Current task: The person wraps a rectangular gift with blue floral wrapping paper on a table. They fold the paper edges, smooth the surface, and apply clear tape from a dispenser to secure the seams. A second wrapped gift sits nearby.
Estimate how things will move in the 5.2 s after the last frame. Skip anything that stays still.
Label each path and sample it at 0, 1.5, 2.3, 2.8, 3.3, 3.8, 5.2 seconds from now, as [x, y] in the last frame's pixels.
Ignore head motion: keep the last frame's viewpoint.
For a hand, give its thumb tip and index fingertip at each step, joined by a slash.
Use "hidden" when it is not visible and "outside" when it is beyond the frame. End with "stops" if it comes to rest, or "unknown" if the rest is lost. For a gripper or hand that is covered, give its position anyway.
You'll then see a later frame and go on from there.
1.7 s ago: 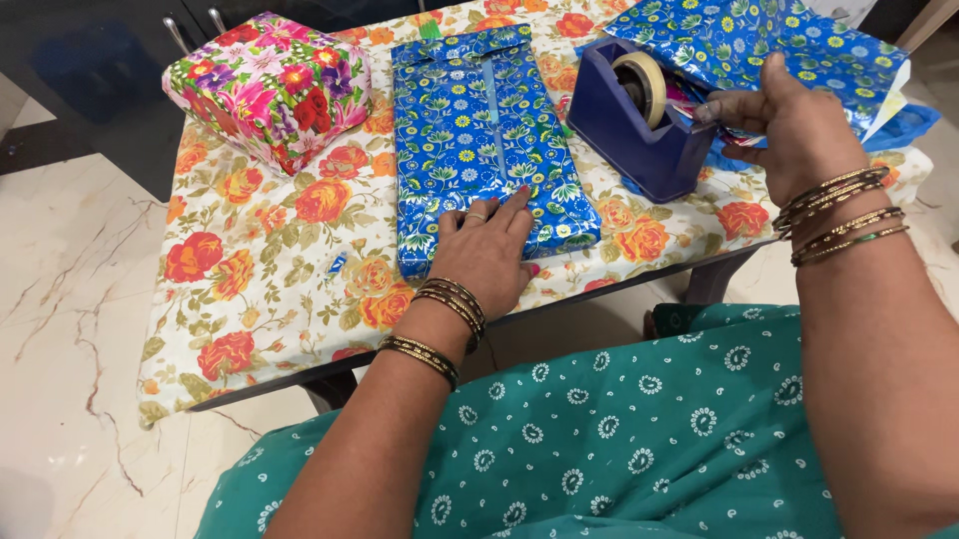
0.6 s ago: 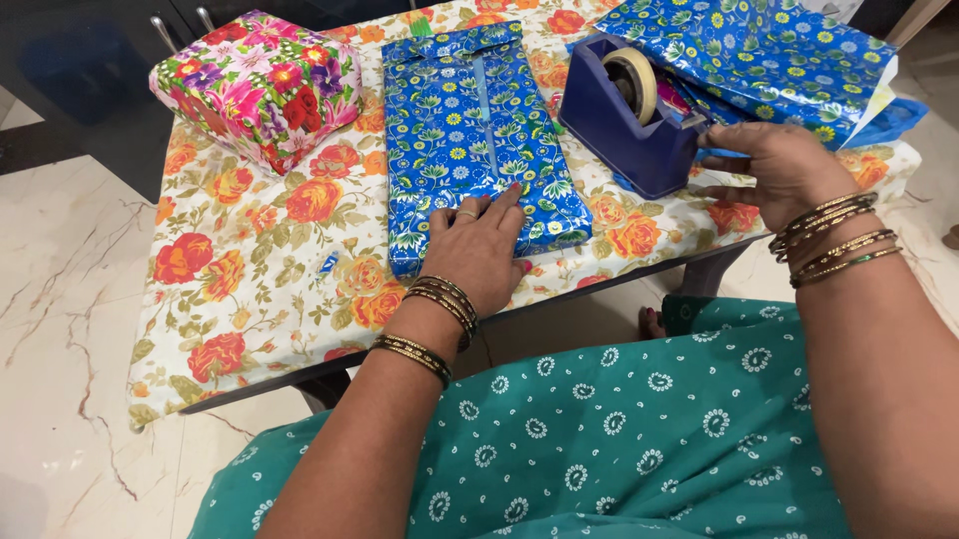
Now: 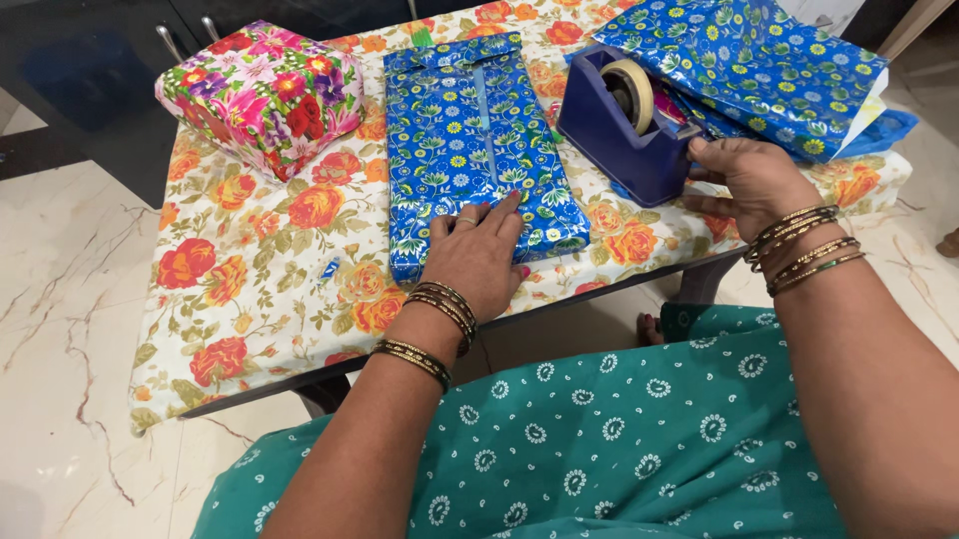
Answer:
piece of clear tape: [689, 133] [688, 136] [690, 136] [688, 180] [641, 209] [488, 182] [467, 179]
left hand: [518, 276]/[515, 225] [520, 275]/[515, 224] [520, 274]/[515, 224] [520, 274]/[515, 222] [520, 274]/[516, 224] [520, 277]/[516, 220] [506, 254]/[486, 200]
right hand: [695, 141]/[691, 153] [698, 145]/[693, 148] [706, 149]/[701, 150] [706, 177]/[702, 183] [655, 199]/[654, 211] [541, 128]/[514, 167] [489, 138]/[477, 163]

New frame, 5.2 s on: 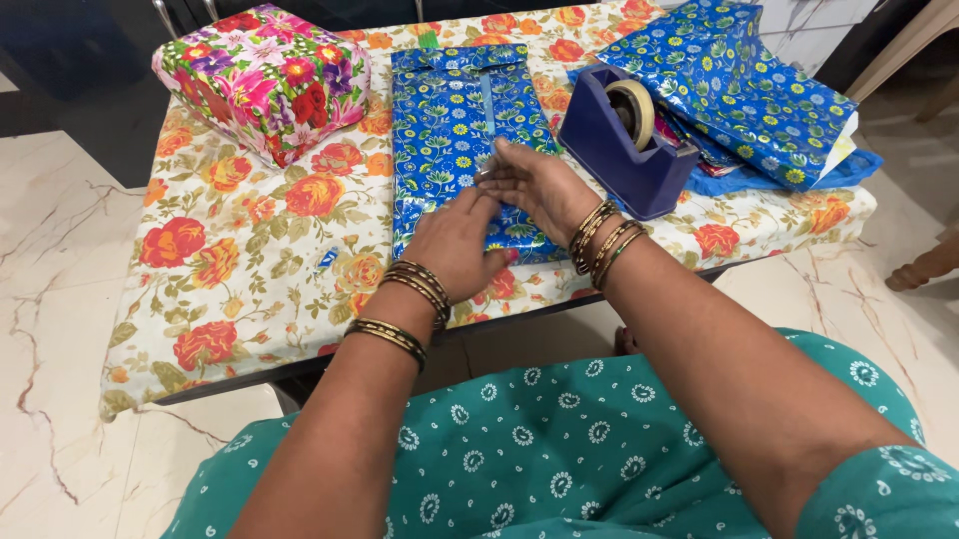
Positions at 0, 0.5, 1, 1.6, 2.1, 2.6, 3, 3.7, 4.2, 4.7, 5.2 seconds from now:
piece of clear tape: [479, 180] [478, 179] [476, 181] [464, 189] [456, 188] [453, 191] [454, 193] [458, 191] [460, 197] stops
left hand: [513, 256]/[496, 202] [482, 239]/[470, 202] [470, 233]/[465, 205] [450, 220]/[450, 197] [440, 187]/[442, 187] [447, 181]/[441, 194] [449, 189]/[444, 190] [448, 190]/[444, 193] [453, 187]/[439, 188] [450, 180]/[438, 182] [461, 194]/[448, 187]
right hand: [504, 142]/[489, 166] [496, 147]/[485, 170] [493, 149]/[482, 173] [496, 140]/[477, 174] [512, 129]/[466, 179] [510, 133]/[465, 184] [509, 133]/[464, 184] [507, 133]/[482, 161] [522, 136]/[504, 146] [521, 139]/[505, 146] [517, 141]/[499, 151]

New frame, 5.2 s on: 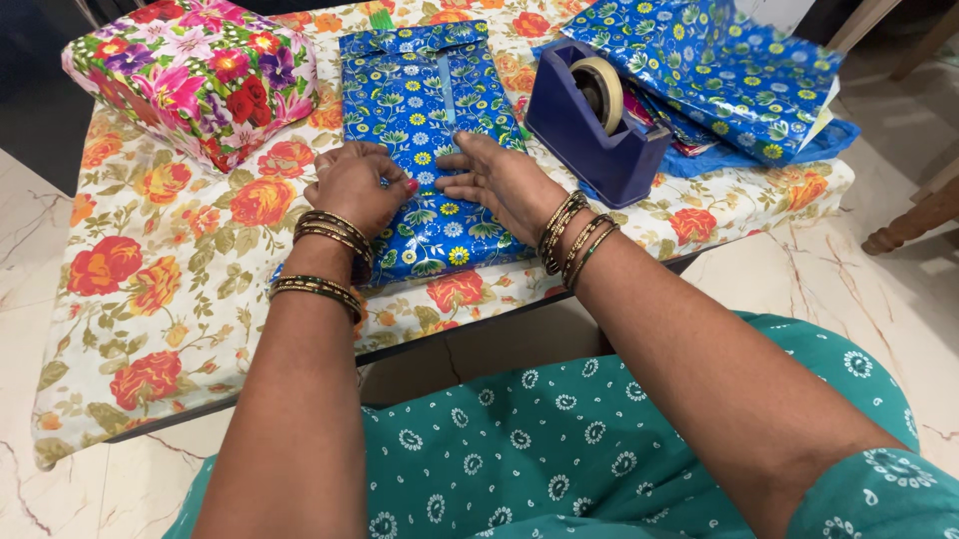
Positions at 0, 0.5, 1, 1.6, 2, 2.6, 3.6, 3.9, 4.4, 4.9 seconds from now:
left hand: [415, 193]/[401, 186] [421, 202]/[407, 190] [421, 203]/[410, 188] [418, 200]/[410, 185] [420, 204]/[410, 187] [419, 201]/[382, 137] [415, 197]/[343, 137] [415, 196]/[349, 142] stops

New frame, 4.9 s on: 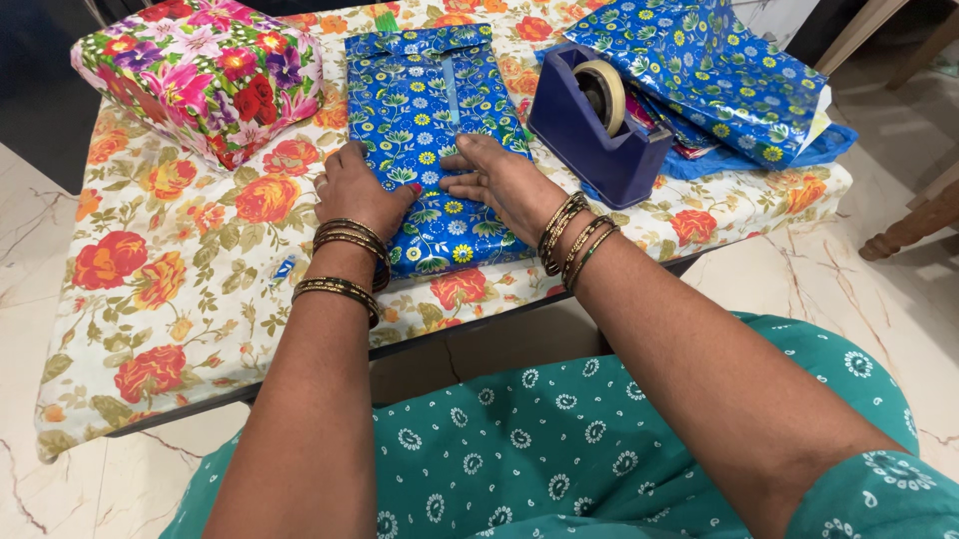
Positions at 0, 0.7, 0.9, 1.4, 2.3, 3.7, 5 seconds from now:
right hand: [466, 137]/[456, 142] [466, 136]/[455, 143] [467, 136]/[454, 143] [467, 136]/[454, 145] [475, 134]/[462, 141] [471, 134]/[455, 143] [725, 114]/[713, 104]

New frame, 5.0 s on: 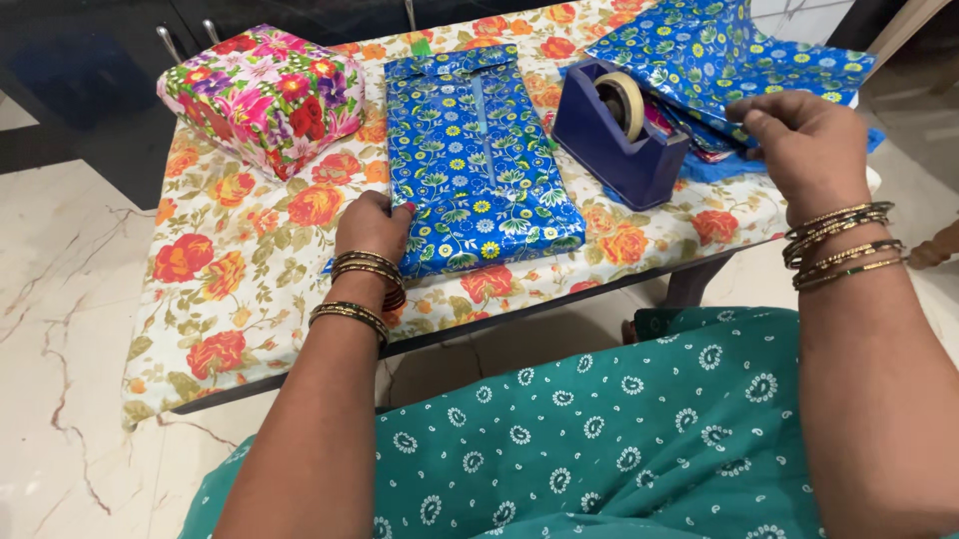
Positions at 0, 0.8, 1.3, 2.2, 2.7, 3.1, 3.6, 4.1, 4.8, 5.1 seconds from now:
right hand: [748, 114]/[736, 105] [695, 93]/[673, 123] [712, 68]/[676, 116] [719, 65]/[681, 118] [731, 64]/[679, 123] [748, 62]/[690, 118] [731, 91]/[702, 134] [704, 125]/[689, 150] [680, 143]/[682, 163] [680, 144]/[676, 163]

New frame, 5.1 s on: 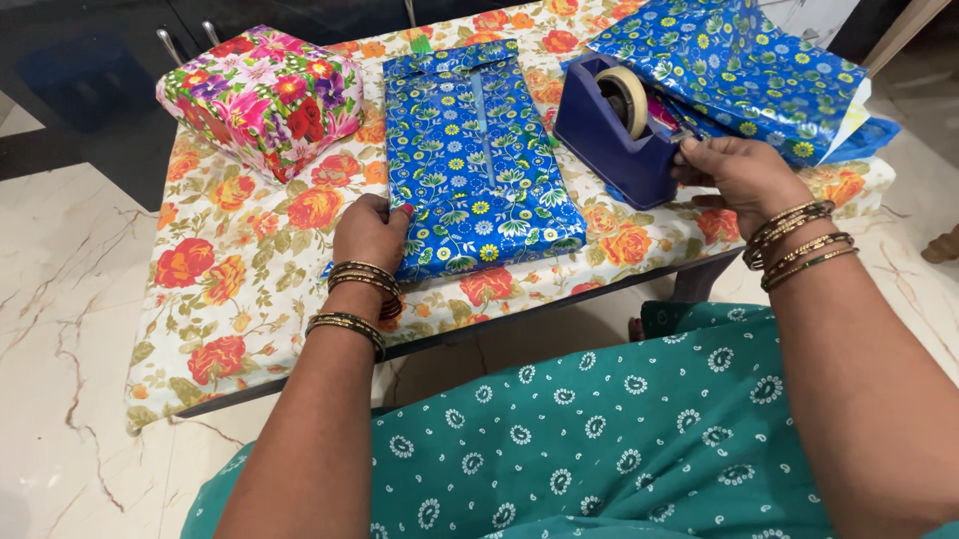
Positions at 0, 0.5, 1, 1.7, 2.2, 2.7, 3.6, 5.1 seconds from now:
piece of clear tape: [677, 138] [676, 135] [677, 135] [682, 191] [555, 195] [400, 191] stops
left hand: [410, 207]/[389, 217] [408, 207]/[387, 214] [408, 206]/[388, 215] [408, 208]/[386, 209] [406, 207]/[390, 206] [403, 213]/[392, 213] [379, 175]/[376, 176] [393, 186]/[385, 179]
right hand: [684, 141]/[680, 161] [681, 144]/[676, 158] [678, 155]/[677, 163] [684, 185]/[689, 204] [570, 171]/[560, 216] [453, 131]/[404, 191] [446, 133]/[403, 186] [442, 134]/[399, 197]

